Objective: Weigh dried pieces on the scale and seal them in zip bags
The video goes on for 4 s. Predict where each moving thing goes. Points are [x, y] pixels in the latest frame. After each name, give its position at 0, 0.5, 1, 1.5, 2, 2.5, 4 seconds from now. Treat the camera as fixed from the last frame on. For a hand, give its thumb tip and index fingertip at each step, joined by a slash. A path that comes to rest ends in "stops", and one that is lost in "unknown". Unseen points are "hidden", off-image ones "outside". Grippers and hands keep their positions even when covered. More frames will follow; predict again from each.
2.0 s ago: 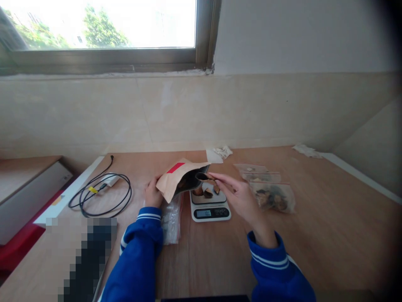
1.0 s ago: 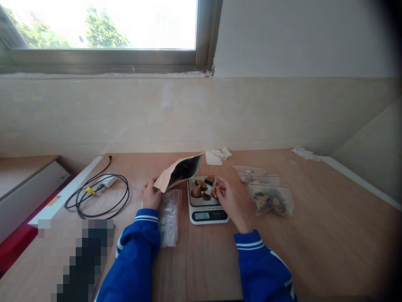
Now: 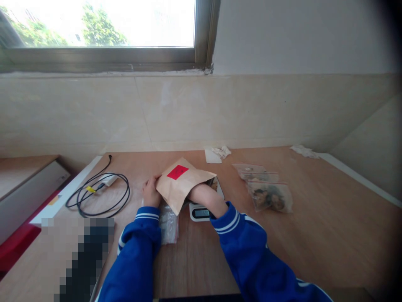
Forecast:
kraft paper pouch with red label: [181, 180] [180, 178] [177, 171] [178, 170] [178, 171] [179, 177] [170, 161]
left hand: [161, 184]/[161, 177] [161, 185]/[161, 177] [161, 185]/[160, 177] [160, 185]/[160, 177] [161, 185]/[160, 177] [161, 185]/[160, 177] [169, 205]/[171, 201]

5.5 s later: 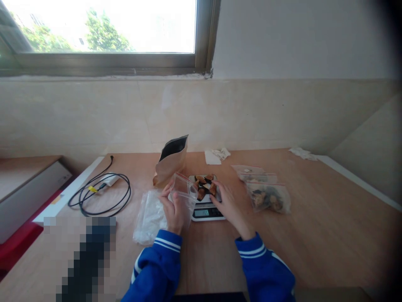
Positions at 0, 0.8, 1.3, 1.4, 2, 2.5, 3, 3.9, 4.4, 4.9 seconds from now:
clear zip bag: [181, 198] [181, 200] [179, 200] [179, 200] [179, 202] [179, 201] [181, 200] [177, 202] [177, 206] [185, 205]
batch of dried brown pieces: [205, 187] [200, 188] [202, 188] [203, 188] [198, 185] [199, 187] [196, 180] [179, 209] [179, 208] [188, 211]
left hand: [174, 193]/[172, 191] [171, 198]/[171, 193] [169, 198]/[169, 194] [168, 197]/[169, 194] [169, 198]/[170, 193] [167, 198]/[169, 193] [169, 199]/[169, 193] [164, 199]/[166, 196] [163, 200]/[165, 196] [167, 205]/[170, 193]
right hand: [213, 194]/[212, 183] [205, 182]/[202, 173] [202, 197]/[200, 187] [204, 196]/[202, 188] [197, 180]/[193, 169] [193, 190]/[191, 184] [193, 181]/[191, 176] [206, 184]/[200, 182] [180, 182]/[177, 180] [184, 215]/[190, 200]

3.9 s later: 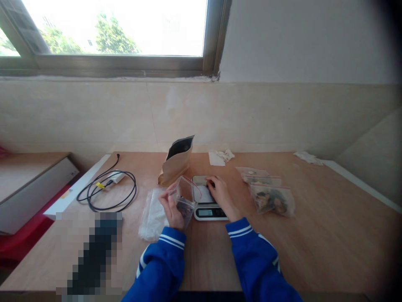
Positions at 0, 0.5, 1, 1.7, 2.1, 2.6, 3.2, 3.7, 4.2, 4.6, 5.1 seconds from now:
clear zip bag: [183, 200] [182, 204] [190, 203] [208, 219] [210, 219] [213, 218] stops
batch of dried brown pieces: [183, 207] [183, 206] [193, 210] [209, 223] [212, 224] [214, 224] stops
left hand: [170, 197]/[172, 194] [169, 198]/[170, 194] [173, 203]/[176, 191] [187, 200]/[193, 207] [189, 203]/[195, 199] [195, 203]/[193, 200] [195, 204]/[193, 204] [196, 203]/[194, 205] stops
right hand: [211, 184]/[205, 182] [186, 181]/[182, 179] [189, 213]/[195, 199] [225, 204]/[216, 207] [231, 207]/[226, 205] [238, 209]/[228, 203] [242, 208]/[234, 204] [243, 207]/[236, 206] [243, 208]/[236, 204] [238, 207]/[235, 203] [238, 206]/[234, 204]

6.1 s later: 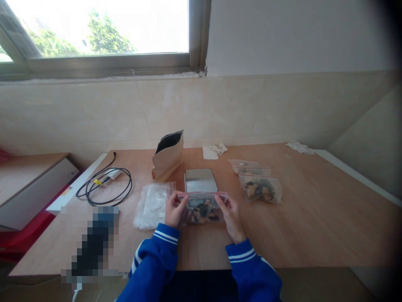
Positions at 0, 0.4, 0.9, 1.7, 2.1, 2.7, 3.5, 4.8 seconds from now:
left hand: [188, 196]/[187, 197] [188, 197]/[187, 199] [189, 198]/[188, 197] [190, 199]/[189, 200] [190, 199]/[189, 201] [194, 201]/[192, 199] [194, 202]/[193, 200] [199, 205]/[198, 204]
right hand: [216, 197]/[214, 195] [217, 197]/[215, 195] [218, 197]/[216, 195] [214, 198]/[212, 197] [214, 199]/[212, 197] [212, 200]/[209, 198] [211, 201]/[209, 200] [201, 205]/[199, 205]

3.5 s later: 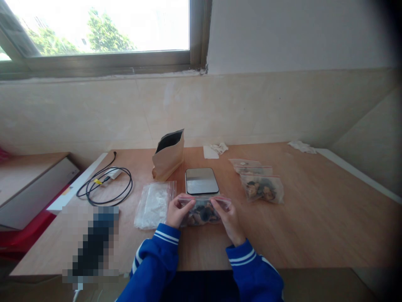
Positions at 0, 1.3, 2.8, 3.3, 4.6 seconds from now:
kraft paper pouch with red label: [169, 156] [169, 156] [169, 156] [168, 156] [179, 183]
clear zip bag: [202, 211] [200, 213] [268, 204] [264, 203] [264, 203]
batch of dried brown pieces: [202, 215] [200, 218] [270, 210] [265, 206] [266, 208]
left hand: [195, 201]/[194, 199] [199, 205]/[198, 204] [163, 185]/[143, 176] [161, 176]/[158, 173] [159, 179]/[160, 174]
right hand: [212, 201]/[210, 200] [202, 205]/[200, 205] [283, 180]/[287, 181] [264, 193]/[272, 188] unknown

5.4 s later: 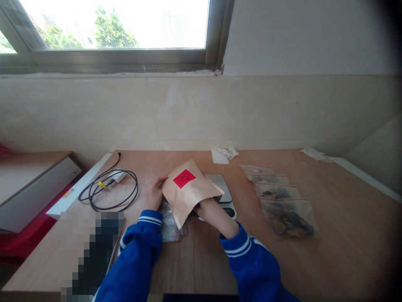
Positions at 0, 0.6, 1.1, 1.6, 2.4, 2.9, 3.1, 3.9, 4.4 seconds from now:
kraft paper pouch with red label: [188, 190] [188, 191] [188, 191] [187, 188] [187, 182] [184, 170] [183, 170] stops
handful of dried brown pieces: hidden hidden hidden hidden [226, 194] [216, 181] [212, 182] [209, 186] [213, 187]
right hand: [192, 204]/[183, 190] [187, 218]/[179, 197] [190, 210]/[181, 194] [195, 208]/[189, 193] [221, 190]/[222, 185] [210, 181]/[211, 175] [207, 181]/[205, 175] [206, 181]/[206, 178] [224, 174]/[219, 179]

